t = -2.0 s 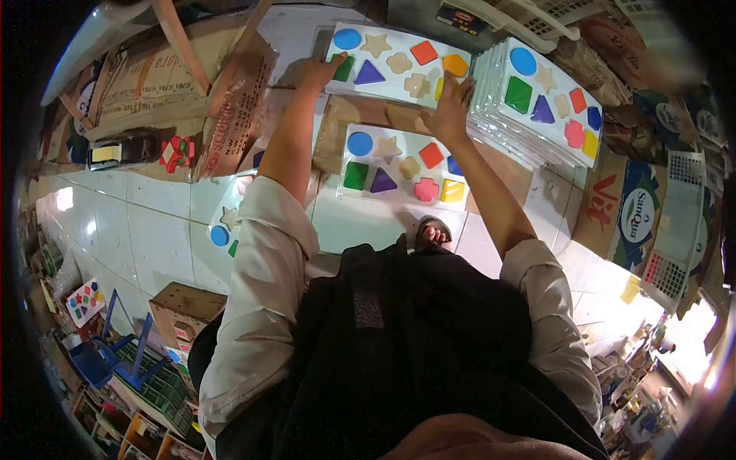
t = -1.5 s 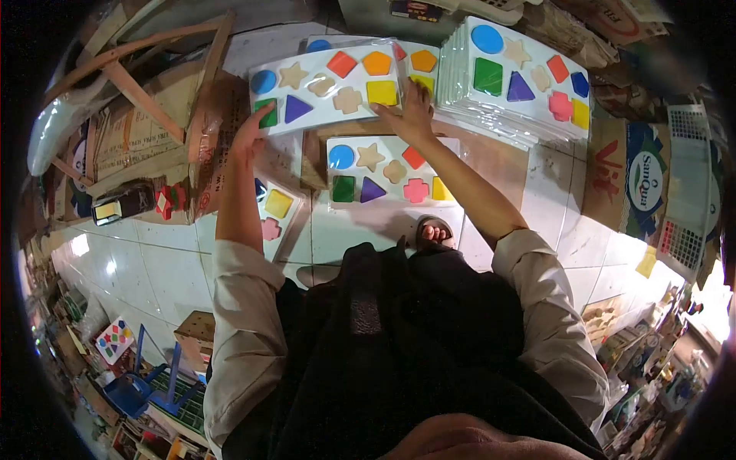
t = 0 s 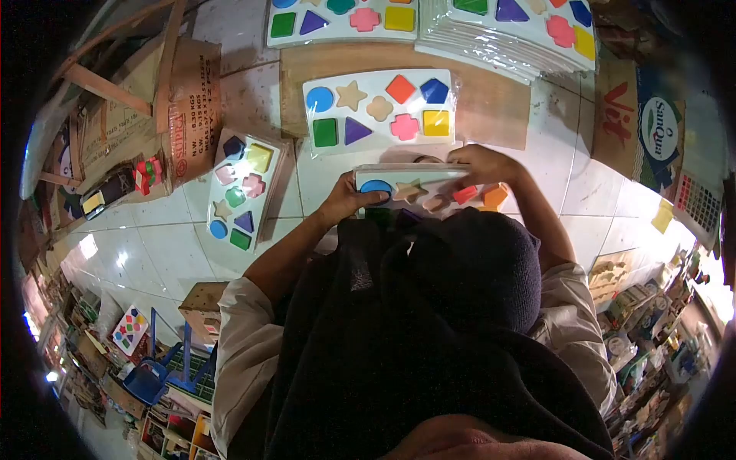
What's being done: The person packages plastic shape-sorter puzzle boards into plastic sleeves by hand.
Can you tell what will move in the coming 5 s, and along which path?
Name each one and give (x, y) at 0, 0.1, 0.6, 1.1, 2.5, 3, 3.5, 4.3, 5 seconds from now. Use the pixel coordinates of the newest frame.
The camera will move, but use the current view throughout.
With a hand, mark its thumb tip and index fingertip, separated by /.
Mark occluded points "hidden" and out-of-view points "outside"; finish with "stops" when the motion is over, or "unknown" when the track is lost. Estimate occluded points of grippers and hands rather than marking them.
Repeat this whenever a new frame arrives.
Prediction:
shape puzzle board with orange pentagon and plain wood cross: (430, 194) (431, 193) (425, 191) (378, 111) (370, 105) stops
shape puzzle board with teal flower and orange pentagon: (342, 11) (342, 11) (342, 11) (342, 11) (280, 42) (261, 199) (266, 256) (228, 201) (244, 183)
left hand: (384, 199)/(385, 177) (385, 195)/(387, 178) (370, 195)/(370, 182) (325, 117)/(311, 111) (204, 90)/(212, 78) (224, 230)/(223, 221) (201, 279)/(186, 240) (214, 230)/(217, 238) (243, 97)/(240, 87)
right hand: (454, 188)/(446, 167) (473, 187)/(470, 175) (494, 171)/(483, 166) (431, 96)/(457, 84) (368, 46)/(412, 6) (324, 126)/(313, 60) (308, 222)/(294, 207) (235, 145)/(236, 128) (369, 41)/(383, 27)

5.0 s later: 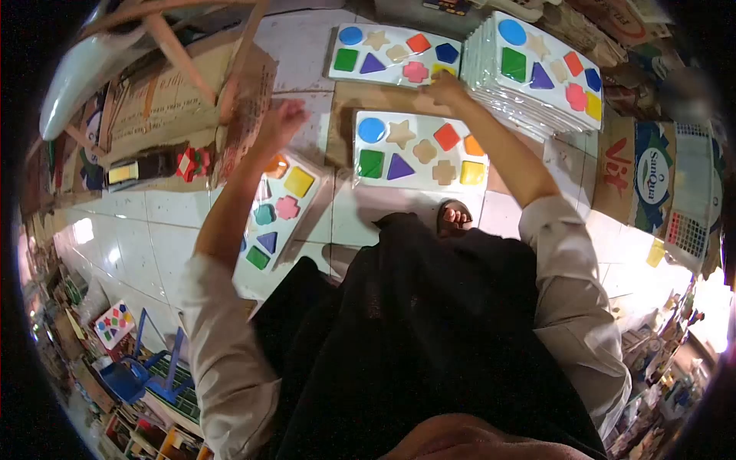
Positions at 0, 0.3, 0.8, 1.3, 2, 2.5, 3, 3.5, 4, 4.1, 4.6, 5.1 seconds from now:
bunch of shape puzzle boards with blue pentagon: (396, 55) (397, 55) (396, 44) (398, 46) (395, 43) (352, 41) (342, 38) (361, 59) (348, 36) (347, 29) (363, 75) (371, 90)
left hand: (307, 115)/(304, 105) (340, 69)/(336, 71) (347, 40)/(333, 48) (348, 47)/(343, 59) (346, 41)/(346, 42) (285, 65)/(286, 65) (233, 55)/(236, 50) (294, 78)/(298, 73) (277, 68)/(281, 68) (270, 62)/(276, 61) (290, 99)/(295, 95) (277, 61)/(264, 67)
right hand: (419, 90)/(431, 80) (437, 95)/(442, 94) (428, 90)/(442, 85) (427, 90)/(452, 83) (431, 93)/(436, 87) (430, 64)/(433, 68) (460, 29)/(447, 18) (437, 71)/(430, 63) (435, 77)/(440, 74) (432, 72)/(439, 70) (436, 31)/(444, 25) (429, 60)/(427, 58)

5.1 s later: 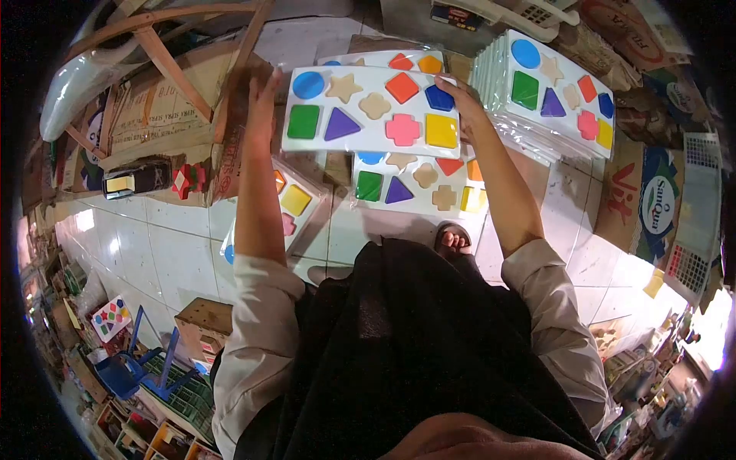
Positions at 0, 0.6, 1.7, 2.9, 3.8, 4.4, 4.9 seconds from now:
bunch of shape puzzle boards with blue pentagon: (373, 108) (377, 78) (376, 88) (366, 92) (379, 63) (389, 64) (396, 63)
left hand: (275, 75)/(263, 79) (332, 81)/(327, 76) (330, 63)/(299, 56) (313, 79)/(315, 82) (326, 78)/(319, 68) (336, 96)/(323, 61) (345, 91)/(332, 62)
right hand: (435, 80)/(433, 76) (417, 47)/(436, 46) (417, 59)/(442, 36) (409, 78)/(426, 59) (426, 61)/(437, 51) (440, 107)/(443, 65) (444, 92)/(454, 52)

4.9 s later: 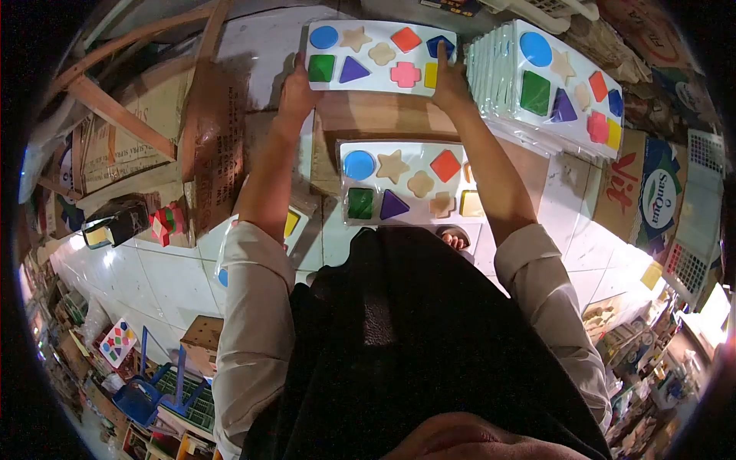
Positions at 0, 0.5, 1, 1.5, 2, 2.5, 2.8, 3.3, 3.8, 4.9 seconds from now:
shape puzzle board with orange pentagon and plain wood cross: (416, 183) (416, 183) (416, 183) (419, 178) (437, 198) (532, 224) (529, 223) (549, 257) stops
shape puzzle board with blue pentagon: hidden hidden hidden hidden hidden (426, 208) (430, 203) (428, 241) (381, 150) (414, 70)
shape puzzle board with blue pentagon: hidden hidden hidden hidden hidden hidden hidden hidden (415, 197) (415, 182)
left hand: (323, 91)/(306, 59) (318, 90)/(308, 46) (344, 153)/(323, 121) (356, 186)/(348, 174) (372, 209)/(358, 185) (367, 187)/(341, 168) (358, 177)/(349, 172) (313, 189)/(301, 153) (300, 163)/(297, 141) (364, 196)/(344, 172)
right hand: (436, 84)/(447, 40) (437, 91)/(446, 44) (461, 160)/(471, 127) (482, 189)/(489, 183) (501, 195)/(498, 192) (569, 257)/(556, 251) (557, 240)/(566, 245) (471, 223)/(502, 163) (440, 128)/(436, 116) (473, 192)/(486, 175)

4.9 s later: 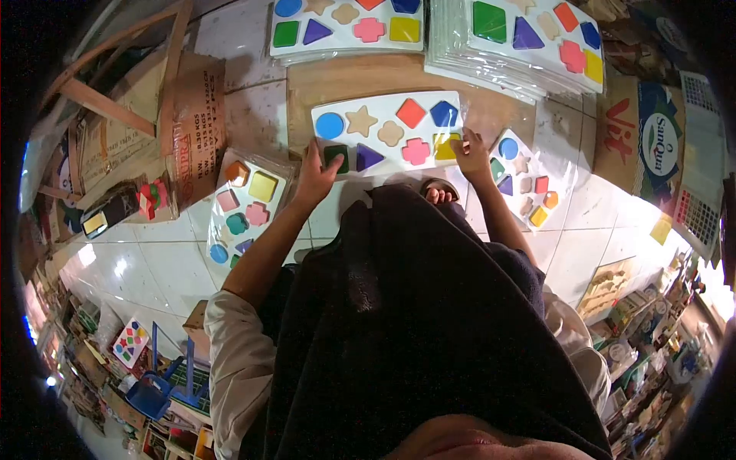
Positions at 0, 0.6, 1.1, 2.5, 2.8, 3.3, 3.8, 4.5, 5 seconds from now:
shape puzzle board with blue pentagon: (389, 135) (324, 62) (343, 15) (338, 11) (340, 13) (340, 13) hidden hidden hidden
shape puzzle board with blue pentagon: hidden (388, 135) (388, 135) (388, 135) (388, 135) (386, 149) (330, 17) (334, 4) (337, 3)
left hand: (338, 153)/(317, 133) (265, 84)/(254, 76) (283, 55)/(272, 26) (275, 35)/(264, 27) (305, 88)/(276, 75) (335, 157)/(329, 151) (265, 30)/(243, 26) (236, 47)/(260, 40) (290, 44)/(268, 23)
right hand: (454, 141)/(465, 123) (400, 85)/(412, 52) (412, 47)/(398, 16) (413, 50)/(405, 17) (422, 101)/(424, 63) (446, 160)/(454, 143) (386, 53)/(416, 13) (406, 34)/(386, 5) (415, 36)/(390, 3)

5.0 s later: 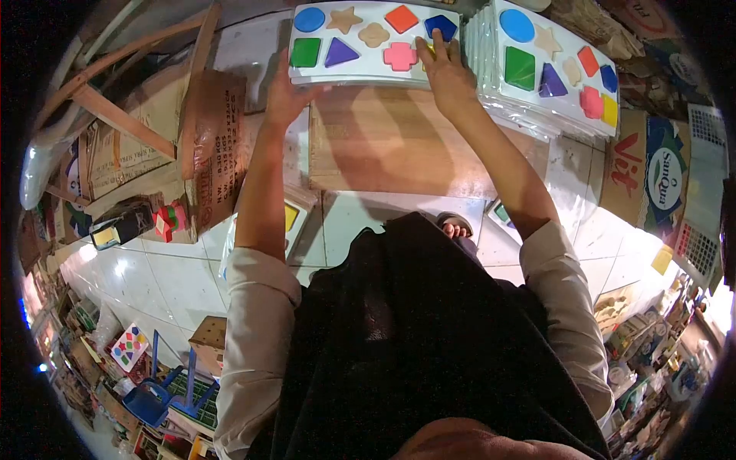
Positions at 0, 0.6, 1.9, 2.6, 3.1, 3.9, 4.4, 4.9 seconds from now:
shape puzzle board with blue pentagon: (373, 38) (387, 32) (387, 32) (387, 32) hidden hidden hidden hidden
shape puzzle board with blue pentagon and pink flower: (567, 71) (567, 71) (551, 139) (358, 84) (372, 31) (380, 29) stops
shape puzzle board with blue pentagon: hidden hidden (558, 65) (558, 65) (558, 65) (557, 69) (486, 163) (421, 212)
left hand: (319, 73)/(296, 48) (315, 99)/(282, 53) (440, 145)/(437, 103) (265, 125)/(274, 116) (299, 50)/(286, 52) (507, 73)/(490, 58) (389, 178)/(389, 144) (313, 214)/(319, 190)
right hand: (443, 74)/(421, 38) (435, 129)/(419, 99) (632, 172)/(657, 157) (438, 87)/(436, 79) (428, 68)/(421, 43) (607, 110)/(603, 114) (588, 183)/(629, 137) (511, 209)/(505, 192)

